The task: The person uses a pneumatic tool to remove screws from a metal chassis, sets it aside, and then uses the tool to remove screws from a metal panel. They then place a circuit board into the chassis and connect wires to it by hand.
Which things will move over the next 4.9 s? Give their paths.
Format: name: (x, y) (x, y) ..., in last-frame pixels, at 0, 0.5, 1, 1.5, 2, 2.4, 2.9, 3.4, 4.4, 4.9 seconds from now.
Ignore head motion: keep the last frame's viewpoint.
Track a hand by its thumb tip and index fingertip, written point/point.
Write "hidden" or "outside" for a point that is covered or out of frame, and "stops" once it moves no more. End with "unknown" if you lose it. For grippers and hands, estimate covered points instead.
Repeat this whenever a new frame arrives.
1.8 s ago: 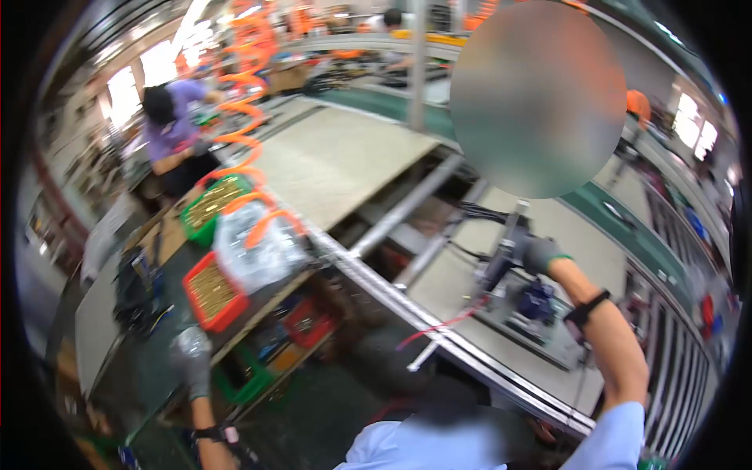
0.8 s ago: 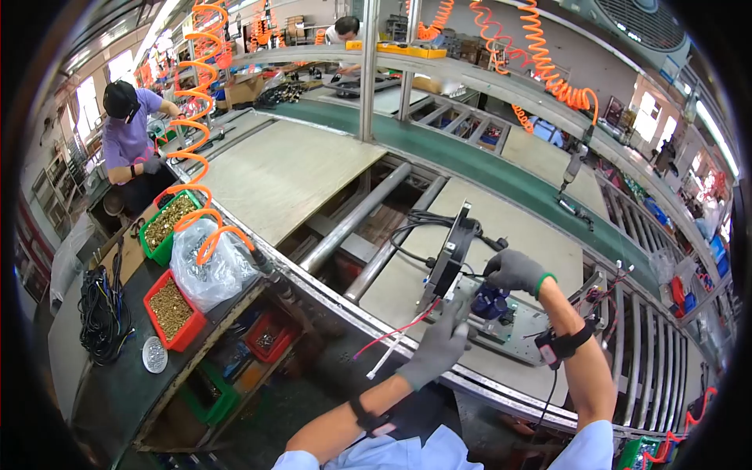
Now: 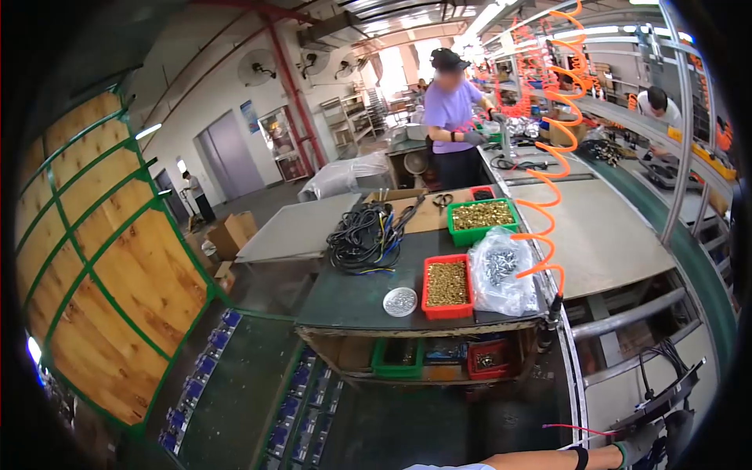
yellow wire: hidden hidden (617, 464) outside outside hidden hidden hidden (662, 449) (662, 449)
left hand: (644, 435)/(644, 432) (634, 451)/(634, 448) outside outside outside outside outside outside outside outside
right hand: (671, 425)/(675, 418) (663, 428)/(663, 432) outside outside outside unknown

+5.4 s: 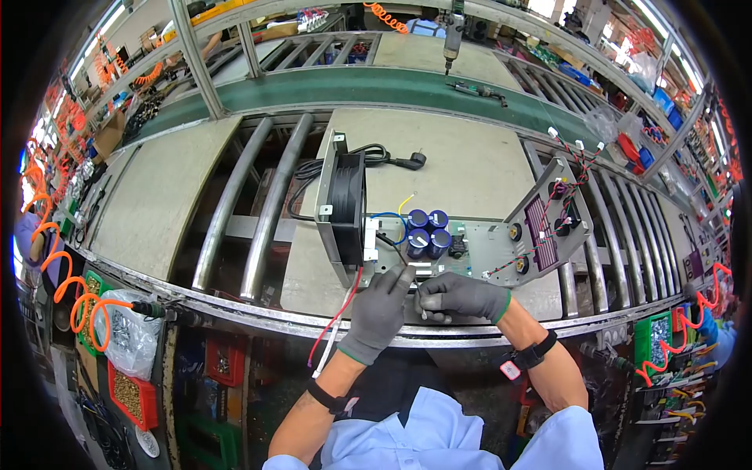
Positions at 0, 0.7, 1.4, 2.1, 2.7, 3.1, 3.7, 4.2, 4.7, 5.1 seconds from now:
short black wire: (396, 250) (391, 244) (386, 239) stops
left hand: (400, 297)/(412, 266) (408, 291)/(409, 258) (408, 288)/(406, 253) (409, 289)/(402, 256) (406, 290)/(401, 257) (415, 295)/(396, 252) (416, 298)/(398, 263) (416, 300)/(397, 260) (330, 320)/(325, 306) (344, 310)/(337, 301)
right hand: (421, 305)/(427, 316) (441, 267)/(436, 261) (437, 272)/(431, 263) (433, 274)/(429, 267) (432, 276)/(432, 270) (404, 227)/(402, 217) (378, 240)/(387, 232) (378, 236)/(377, 225) (380, 227)/(379, 218) (386, 326)/(386, 309)

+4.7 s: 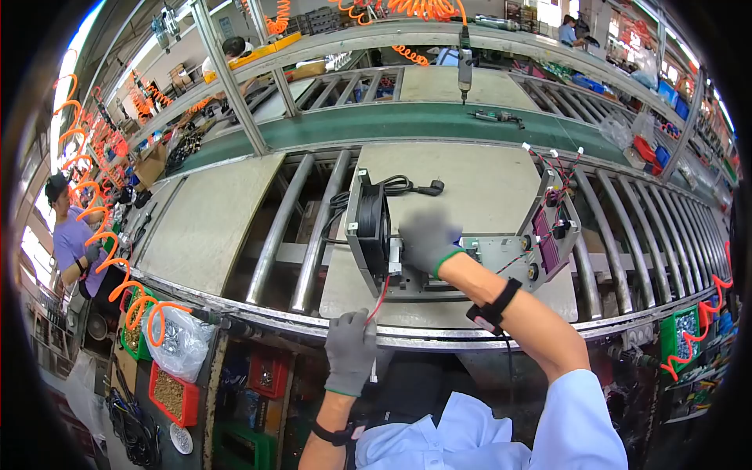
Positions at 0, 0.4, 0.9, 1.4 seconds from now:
white cable with connector: (375, 352) (375, 352) (390, 348) (436, 309)
red wire: (372, 313) (386, 320) stops
left hand: (370, 322)/(366, 311) (383, 315)/(376, 309) (402, 342)/(395, 353) (439, 289)/(435, 308)
right hand: (412, 245)/(411, 237) (418, 324)/(418, 312) (441, 339)/(435, 338) (453, 353)/(457, 360)

